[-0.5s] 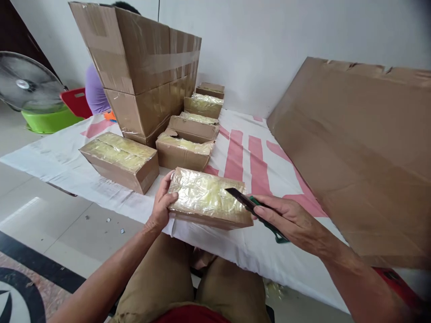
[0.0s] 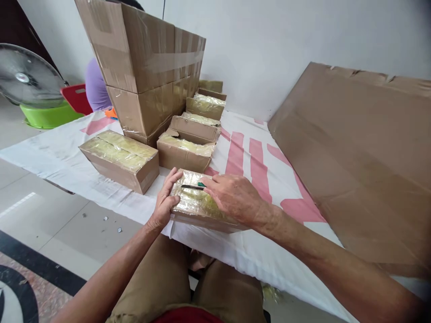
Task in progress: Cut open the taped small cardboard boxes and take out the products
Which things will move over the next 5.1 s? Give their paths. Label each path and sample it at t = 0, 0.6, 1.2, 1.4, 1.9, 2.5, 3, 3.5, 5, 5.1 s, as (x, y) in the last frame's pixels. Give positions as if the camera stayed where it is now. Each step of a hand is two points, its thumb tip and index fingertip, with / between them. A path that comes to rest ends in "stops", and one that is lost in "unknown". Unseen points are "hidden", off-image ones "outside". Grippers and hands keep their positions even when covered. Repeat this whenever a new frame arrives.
small taped cardboard box: (202, 202) (207, 205) (214, 206) (218, 207) (217, 203) (220, 206) (218, 208) stops
green utility knife: (205, 187) (219, 191) (242, 193) (229, 195) (261, 202) (264, 228) (278, 234) stops
left hand: (178, 197)/(182, 175) (180, 198)/(184, 177) (182, 197)/(186, 176) (198, 196)/(195, 179) (200, 202)/(193, 184) (198, 203)/(193, 194) (192, 212)/(187, 198) (178, 230)/(187, 238) (199, 211)/(203, 218) (204, 210)/(200, 217)
right hand: (208, 188)/(206, 187) (232, 194)/(223, 197) (255, 197)/(245, 198) (245, 196)/(239, 198) (261, 204)/(250, 208) (268, 226)/(264, 228) (247, 227)/(255, 207) (257, 223)/(250, 220) (238, 171)/(253, 180) (241, 173)/(253, 183)

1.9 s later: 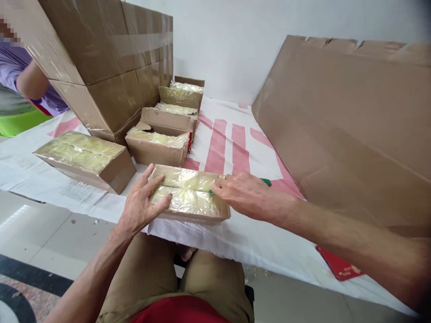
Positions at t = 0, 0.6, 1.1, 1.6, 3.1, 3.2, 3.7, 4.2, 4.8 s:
small taped cardboard box: (190, 193) (192, 197) (189, 200) (186, 207) (188, 204) (191, 203) (186, 217) (194, 211) (198, 209)
green utility knife: (232, 187) (243, 211) (266, 219) stops
green and white toothpaste tube: hidden hidden hidden hidden (186, 215) (186, 215) (186, 215) (177, 204) (195, 194)
left hand: (170, 194)/(164, 177) (165, 195)/(162, 187) (161, 205)/(152, 192) (144, 225)/(151, 232) (167, 203)/(173, 209) (172, 201)/(170, 209) (159, 199)/(157, 183) (163, 204)/(163, 189) (170, 207)/(168, 191)
right hand: (231, 188)/(221, 194) (246, 208)/(244, 211) (215, 213)/(222, 192) (219, 208)/(216, 205) (209, 158)/(222, 165) (213, 160)/(224, 169) (191, 191)/(188, 196) (193, 205)/(193, 200) (199, 194)/(201, 186)

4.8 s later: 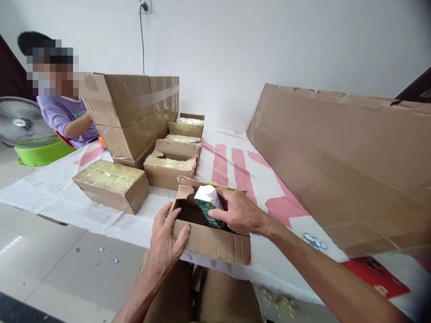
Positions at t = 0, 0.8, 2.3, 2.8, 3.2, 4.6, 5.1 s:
small taped cardboard box: (210, 224) (231, 193) stops
green and white toothpaste tube: (210, 205) (235, 229) (244, 120) (166, 223) (167, 194) (163, 190) (163, 190)
left hand: (185, 223)/(182, 208) (194, 212)/(191, 198) (211, 115)/(195, 118) (153, 224)/(149, 222) (142, 198)/(144, 188) (140, 199)/(147, 186) unknown
right hand: (210, 209)/(211, 202) (225, 227)/(224, 215) (279, 110)/(259, 116) (179, 231)/(180, 215) (177, 201)/(181, 194) (158, 218)/(158, 219) (310, 242)/(298, 237)

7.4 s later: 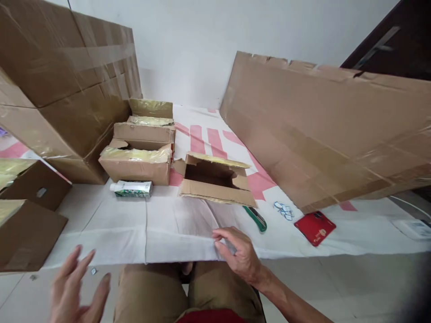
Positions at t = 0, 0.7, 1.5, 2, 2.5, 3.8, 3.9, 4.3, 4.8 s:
small taped cardboard box: (215, 181) (219, 188) (152, 214) (107, 227) (122, 206) (148, 141) (149, 142) (145, 144) (145, 144)
small taped cardboard box: (27, 235) (27, 235) (27, 235) (27, 235) (27, 235) (27, 235) (27, 235) (27, 235) outside
left hand: (104, 280)/(90, 253) (195, 190)/(182, 182) (112, 221)/(100, 222) (85, 252)/(69, 250) (106, 227)/(93, 225) (136, 153)/(124, 152) (139, 155)/(124, 152) (162, 273)/(166, 254) unknown
right hand: (218, 242)/(212, 237) (245, 194)/(240, 184) (185, 207)/(186, 191) (153, 246)/(158, 204) (161, 225)/(166, 195) (165, 158)/(168, 147) (166, 161)/(171, 149) (169, 194)/(163, 193) (39, 210)/(44, 191)

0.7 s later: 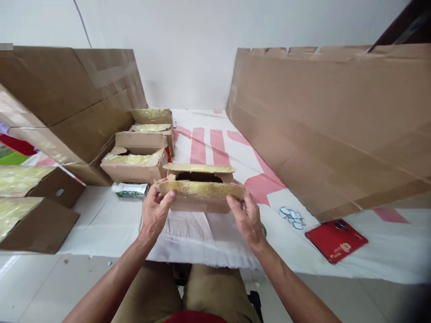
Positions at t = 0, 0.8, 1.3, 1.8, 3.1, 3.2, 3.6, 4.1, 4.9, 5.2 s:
small taped cardboard box: (200, 188) (132, 210) (96, 218) (113, 202) (147, 146) (147, 147) (144, 149) stops
small taped cardboard box: (34, 224) (34, 224) (34, 224) (34, 224) (34, 224) (34, 224) (34, 224) outside (173, 223) (176, 220)
green utility knife: (263, 230) (263, 230) (263, 230) (263, 230) (263, 230) (263, 230) (263, 230) (263, 230) (243, 206) (242, 205)
left hand: (174, 190)/(169, 183) (102, 214)/(97, 215) (82, 238)/(75, 237) (102, 220)/(96, 218) (140, 157)/(131, 156) (142, 159)/(130, 156) (144, 267)/(153, 250) unknown
right hand: (229, 196)/(229, 185) (166, 206)/(170, 192) (136, 240)/(144, 203) (151, 223)/(159, 195) (166, 161)/(170, 150) (167, 164)/(172, 153) (165, 195)/(161, 194) (57, 203)/(64, 188) (235, 207)/(232, 202) (245, 212)/(246, 210)

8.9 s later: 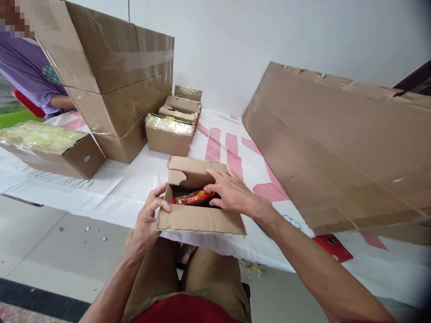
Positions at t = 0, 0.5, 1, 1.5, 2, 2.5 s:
small taped cardboard box: (199, 197) (204, 197) (216, 179) (228, 169) stops
red snack packet: (194, 196) (237, 136) (306, 162) (209, 226) (195, 200) (182, 221)
left hand: (179, 217)/(168, 214) (170, 210)/(166, 201) (201, 188)/(191, 180) (170, 190)/(203, 207) (180, 215)/(169, 184) (126, 226)/(132, 184)
right hand: (209, 198)/(203, 192) (259, 148)/(254, 150) (336, 180)/(329, 185) (260, 231)/(242, 228) (232, 233)/(224, 209) (211, 240)/(200, 217)

